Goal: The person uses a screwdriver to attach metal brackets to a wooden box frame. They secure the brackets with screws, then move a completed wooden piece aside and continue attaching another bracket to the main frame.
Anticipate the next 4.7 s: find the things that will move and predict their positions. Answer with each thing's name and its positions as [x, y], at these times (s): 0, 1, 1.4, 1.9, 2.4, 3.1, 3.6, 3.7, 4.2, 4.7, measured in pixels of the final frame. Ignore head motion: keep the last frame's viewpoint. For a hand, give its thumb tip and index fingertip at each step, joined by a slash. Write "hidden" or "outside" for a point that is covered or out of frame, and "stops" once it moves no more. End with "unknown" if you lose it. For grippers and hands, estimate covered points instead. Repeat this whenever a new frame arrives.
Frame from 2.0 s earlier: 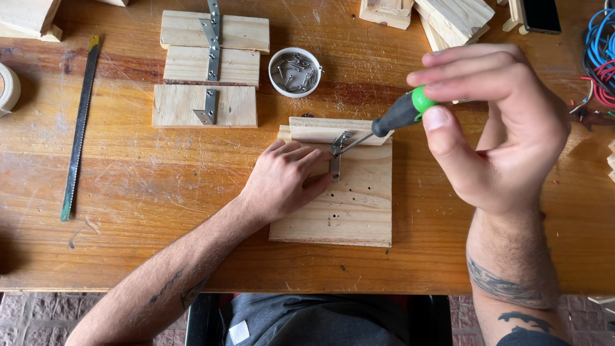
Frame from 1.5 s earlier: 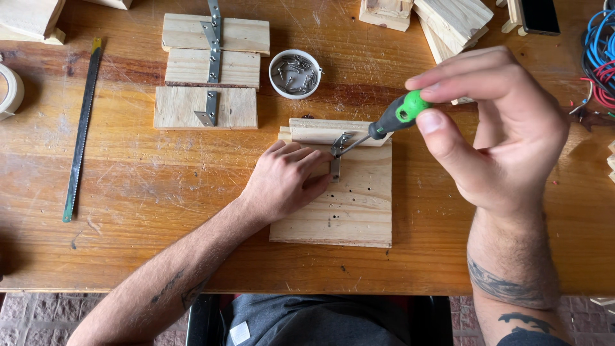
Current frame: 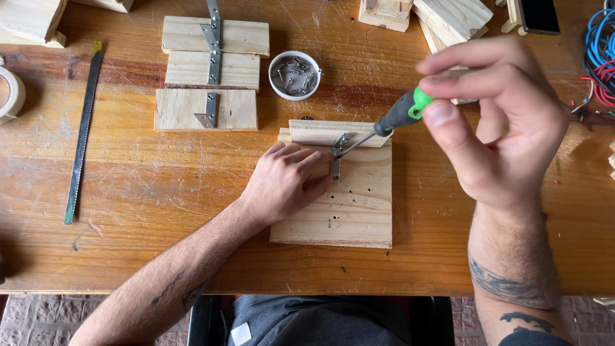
green and black screwdriver: [396, 117] [399, 118] [401, 115] [405, 106] [405, 104] [405, 106] [394, 120] [392, 120] [402, 122] [402, 122]
left hand: [329, 177]/[324, 166] [330, 177]/[324, 166] [329, 177]/[325, 166] [331, 177]/[323, 168] [330, 178]/[325, 166] [328, 177]/[332, 159] [335, 162]/[336, 155] [334, 162]/[332, 157] [333, 155]/[326, 155] [289, 75]/[288, 73]
right hand: [436, 99]/[431, 96] [425, 95]/[437, 91] [430, 91]/[440, 86] [450, 83]/[442, 60] [451, 85]/[433, 72] [442, 96]/[428, 72] [413, 119]/[404, 95] [412, 120]/[404, 95] [421, 121]/[418, 97] [420, 120]/[418, 96]

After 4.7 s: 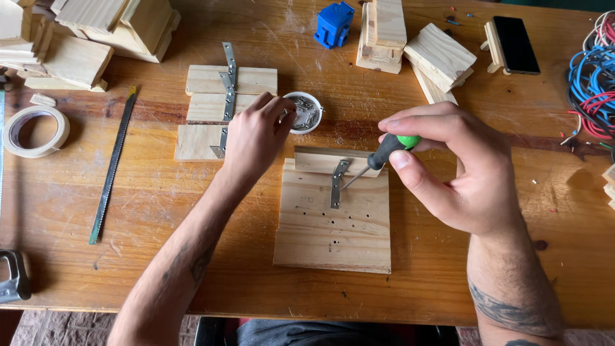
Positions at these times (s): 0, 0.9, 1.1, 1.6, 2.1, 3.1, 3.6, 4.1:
green and black screwdriver: [382, 154] [411, 151] [412, 151] [377, 169] [378, 170] [372, 171] stops
left hand: [293, 113]/[291, 111] [323, 100]/[323, 109] [304, 97]/[304, 104] [326, 197]/[330, 192] [330, 208]/[334, 194] stops
right hand: [397, 151]/[393, 132] [432, 146]/[434, 121] [432, 146]/[434, 121] [384, 163]/[380, 144] [387, 161]/[385, 142] [385, 164]/[384, 147] [381, 167]/[378, 148] [383, 168]/[378, 150]

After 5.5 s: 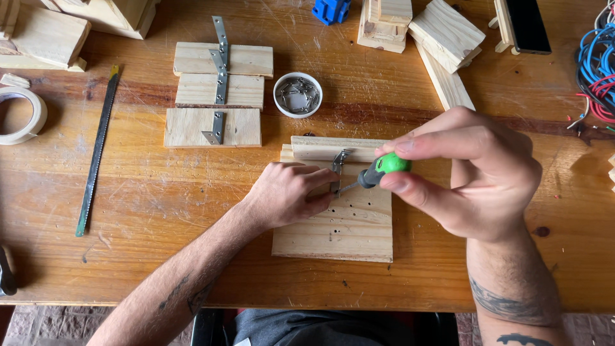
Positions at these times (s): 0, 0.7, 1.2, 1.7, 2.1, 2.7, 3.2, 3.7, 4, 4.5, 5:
right hand: [383, 180]/[405, 151] [405, 167]/[395, 161] [389, 190]/[403, 169] [392, 180]/[390, 165] [403, 185]/[392, 176] [414, 177]/[392, 182] [381, 186]/[383, 175] [385, 188]/[379, 169] [389, 192]/[375, 168] [385, 176]/[381, 150] [392, 172]/[380, 154]

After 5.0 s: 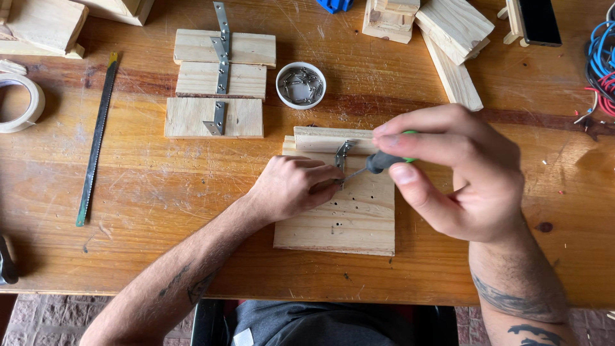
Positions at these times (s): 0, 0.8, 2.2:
green and black screwdriver: [381, 161] [370, 143] [387, 152]
left hand: [335, 186]/[341, 177] [339, 184]/[343, 177] [351, 147]/[357, 140]
right hand: [400, 163]/[388, 145] [380, 137]/[375, 121] [393, 153]/[392, 135]

